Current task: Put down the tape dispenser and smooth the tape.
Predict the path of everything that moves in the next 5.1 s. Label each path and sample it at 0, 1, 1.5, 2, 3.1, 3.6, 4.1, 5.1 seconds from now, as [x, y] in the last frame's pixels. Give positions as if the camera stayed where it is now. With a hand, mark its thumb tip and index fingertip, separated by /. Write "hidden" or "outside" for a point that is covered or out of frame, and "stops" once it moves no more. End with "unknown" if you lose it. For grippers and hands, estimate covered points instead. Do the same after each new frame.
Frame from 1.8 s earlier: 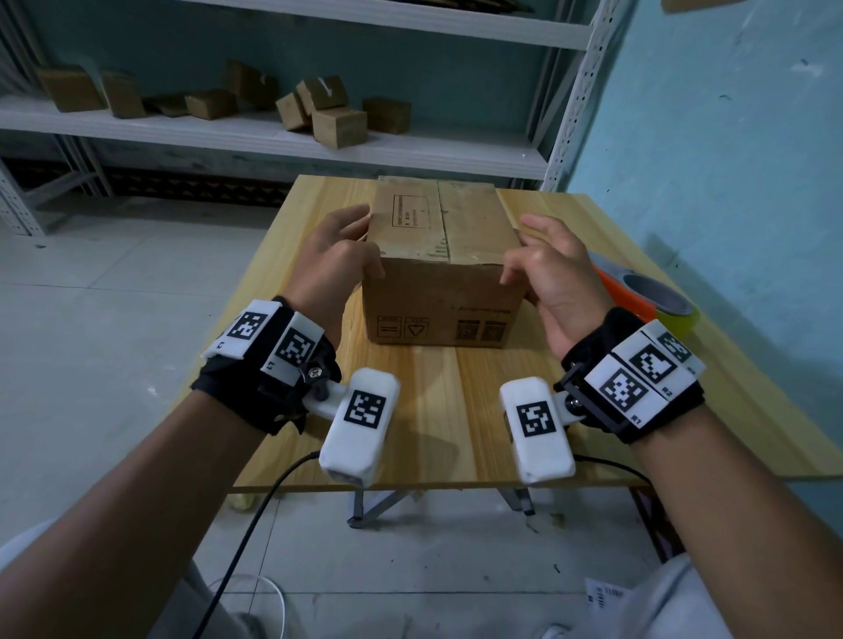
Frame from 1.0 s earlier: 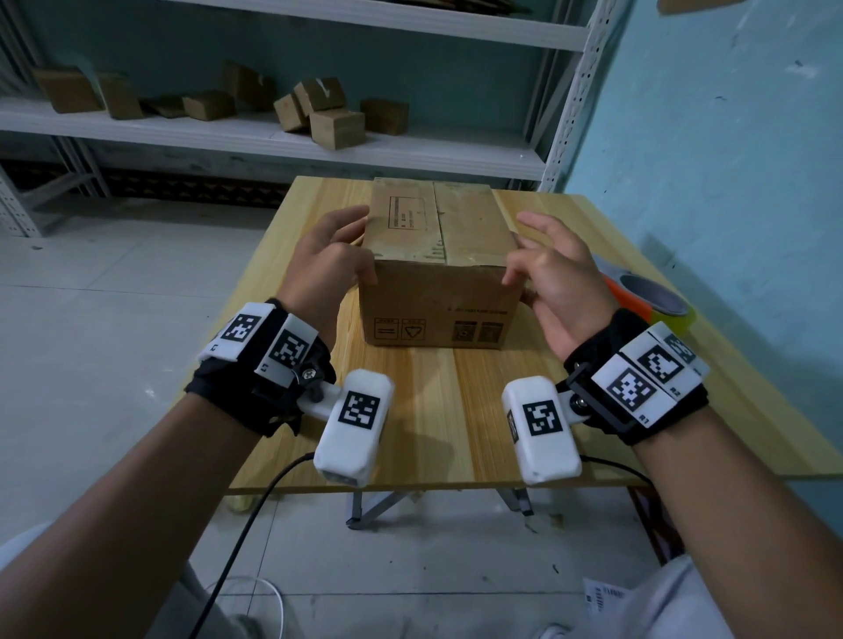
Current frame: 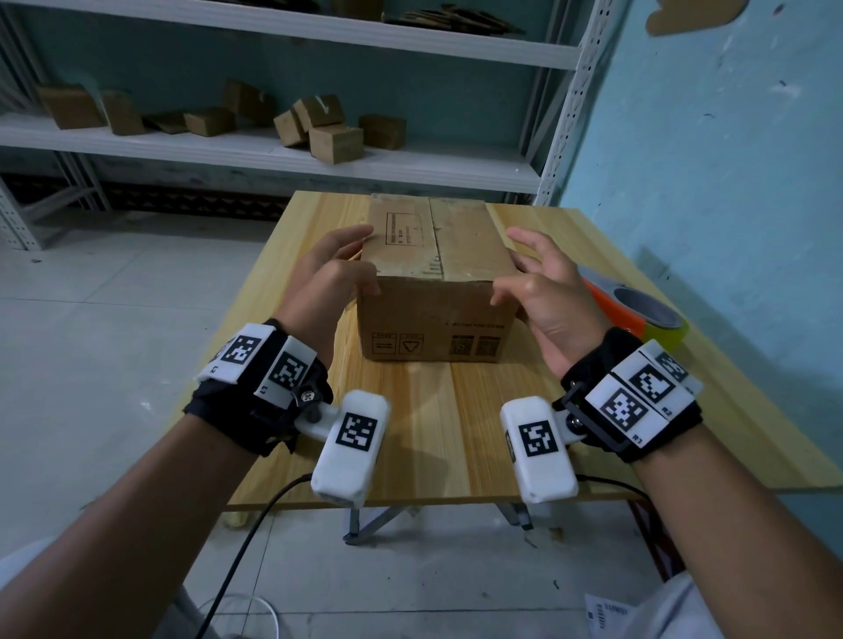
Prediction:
left hand: [377, 284]/[381, 228] [344, 256]/[337, 235] [372, 278]/[354, 285] [368, 287]/[361, 293] [370, 284]/[373, 239] [371, 289]/[372, 245] [375, 298]/[370, 251] [380, 292]/[371, 252]
right hand: [487, 299]/[506, 232] [529, 259]/[526, 264] [501, 290]/[517, 291] [511, 290]/[523, 294] [541, 290]/[498, 252] [537, 287]/[497, 253] [535, 287]/[497, 255] [515, 295]/[500, 257]

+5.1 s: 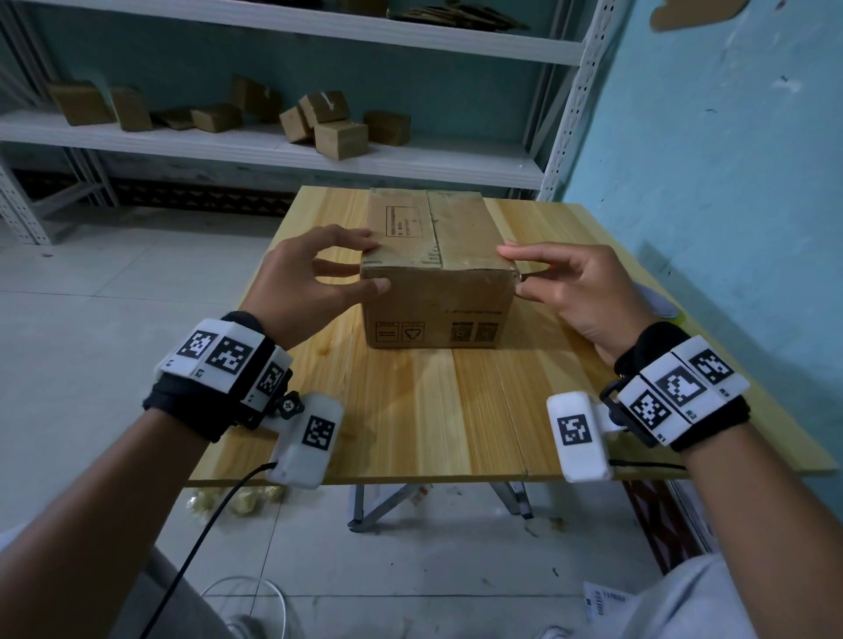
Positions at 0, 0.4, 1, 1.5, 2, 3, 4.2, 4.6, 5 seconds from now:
left hand: [385, 280]/[377, 242] [374, 251]/[375, 243] [366, 243]/[372, 242] [360, 239]/[373, 240] [361, 246]/[372, 243] [421, 248]/[390, 246] [377, 244]/[393, 243] [407, 249]/[392, 249] [384, 245]/[392, 244]
right hand: [515, 285]/[502, 248] [517, 293]/[503, 253] [513, 290]/[502, 257] [510, 292]/[503, 259] [506, 297]/[502, 261] [458, 258]/[493, 258] [503, 260]/[496, 259] [478, 254]/[491, 259] [503, 256]/[492, 252]

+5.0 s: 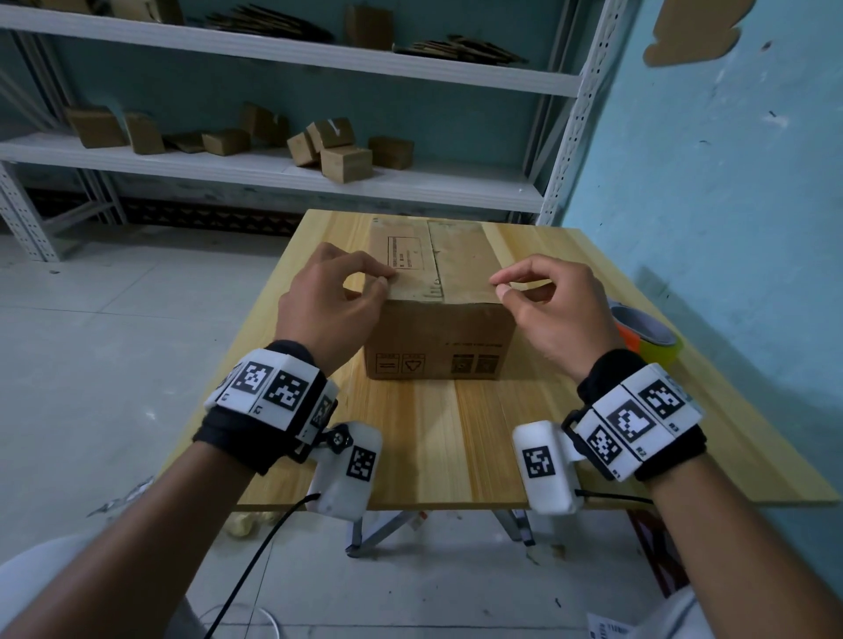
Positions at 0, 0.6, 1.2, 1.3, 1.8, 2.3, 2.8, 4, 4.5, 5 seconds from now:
brown cardboard box: [439, 298] [439, 299] [438, 298] [437, 297] [428, 301] [435, 299] [410, 313] [434, 310] [437, 357] [440, 355]
left hand: [388, 272]/[395, 271] [377, 269]/[395, 271] [382, 269]/[393, 271] [387, 270]/[393, 271] [409, 285]/[400, 257] [382, 262]/[384, 260] [401, 267]/[393, 268] [423, 294]/[424, 287] [433, 338]/[423, 327] [429, 314]/[433, 302]
right hand: [503, 283]/[492, 280] [507, 284]/[493, 279] [472, 282]/[487, 278] [463, 282]/[480, 279] [504, 258]/[501, 238] [533, 261]/[525, 252] [492, 282]/[483, 261] [457, 302]/[465, 304] [463, 345]/[468, 342] [430, 317]/[441, 313]

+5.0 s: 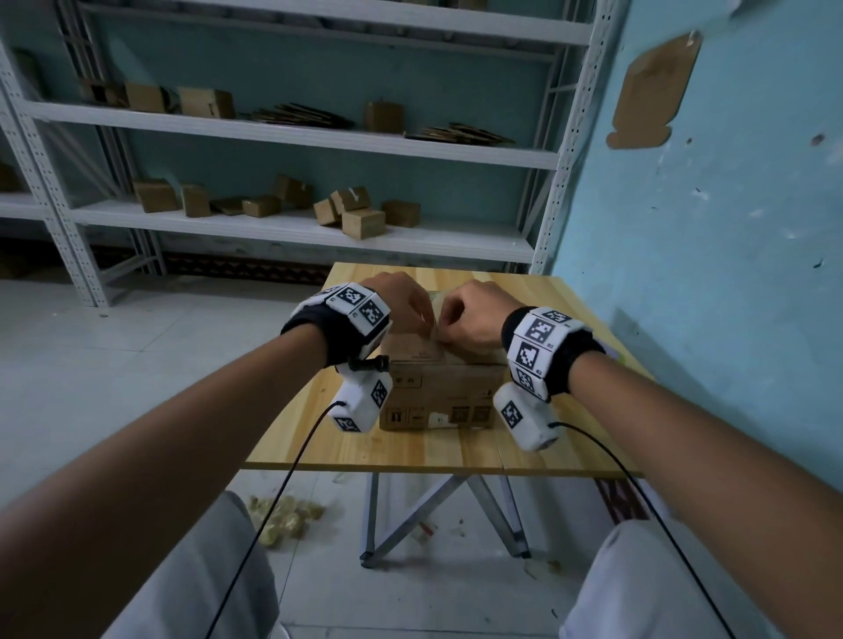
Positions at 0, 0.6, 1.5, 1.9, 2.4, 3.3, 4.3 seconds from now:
brown cardboard box: [440, 361] [441, 354] [446, 386] [446, 388] [445, 391] [447, 391] [434, 381]
left hand: [432, 333]/[435, 325] [435, 321]/[415, 283] [434, 328]/[418, 306] [432, 317]/[418, 313] [433, 314]/[422, 312] [428, 311]/[421, 317] [395, 316]/[392, 302]
right hand: [433, 335]/[440, 333] [432, 326]/[451, 295] [438, 337]/[454, 307] [431, 329]/[444, 315] [430, 318]/[433, 312] [433, 316]/[442, 299] [477, 358]/[463, 329]

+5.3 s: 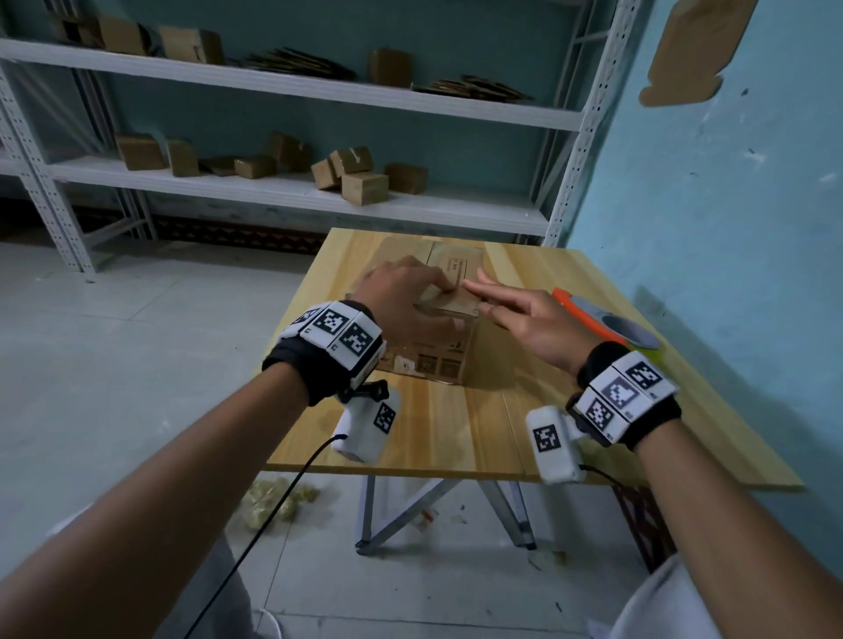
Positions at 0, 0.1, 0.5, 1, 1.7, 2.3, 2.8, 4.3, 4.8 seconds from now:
brown cardboard box: [419, 311] [417, 307] [419, 301] [417, 301] [417, 302] [432, 297] stops
left hand: [461, 322]/[450, 292] [464, 318]/[449, 286] [467, 314]/[451, 282] [467, 314]/[453, 282] [469, 312]/[453, 283] [394, 251]/[402, 236] [375, 272]/[370, 306] [386, 298]/[371, 306] [381, 286]/[352, 291]
right hand: [479, 306]/[460, 280] [480, 306]/[460, 277] [467, 322]/[461, 275] [470, 326]/[462, 278] [467, 320]/[460, 278] [490, 306]/[472, 274] [482, 302]/[470, 278] [483, 306]/[479, 274] [471, 305]/[476, 330]

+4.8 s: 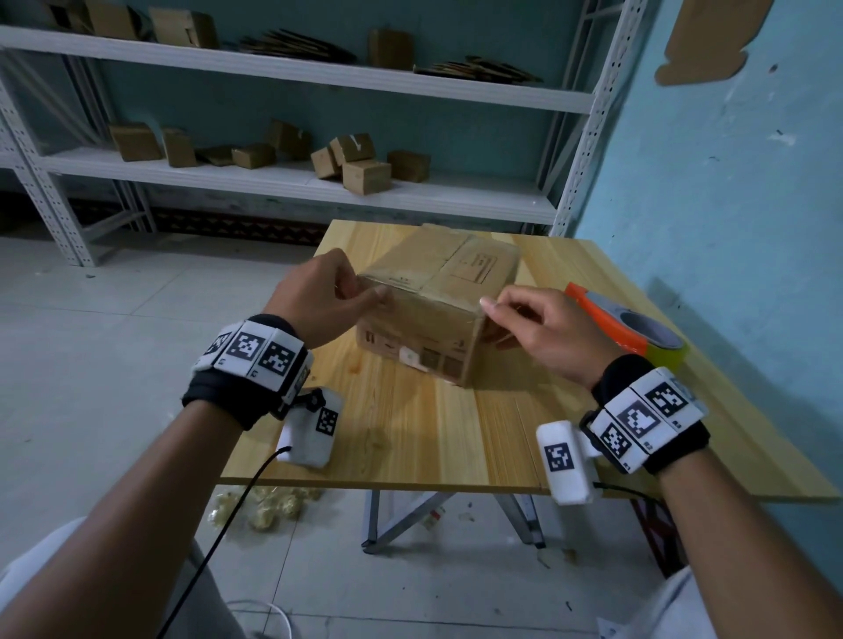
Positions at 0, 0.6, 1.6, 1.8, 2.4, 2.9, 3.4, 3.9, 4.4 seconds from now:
brown cardboard box: [436, 300] [457, 302] [401, 296] [400, 297] [401, 296] [407, 300] [414, 317] [428, 316] [427, 315]
left hand: [385, 285]/[353, 291] [447, 307]/[436, 278] [436, 299]/[443, 277] [436, 300]/[442, 278] [444, 303]/[443, 279] [456, 313]/[441, 293] [442, 306]/[419, 304] [434, 303]/[419, 302] [423, 293]/[411, 297]
right hand: [483, 306]/[488, 333] [515, 294]/[538, 255] [469, 318]/[466, 275] [472, 317]/[463, 280] [493, 310]/[453, 282] [498, 281]/[495, 249] [500, 273]/[487, 284] [510, 277]/[493, 289] [507, 277]/[489, 290]

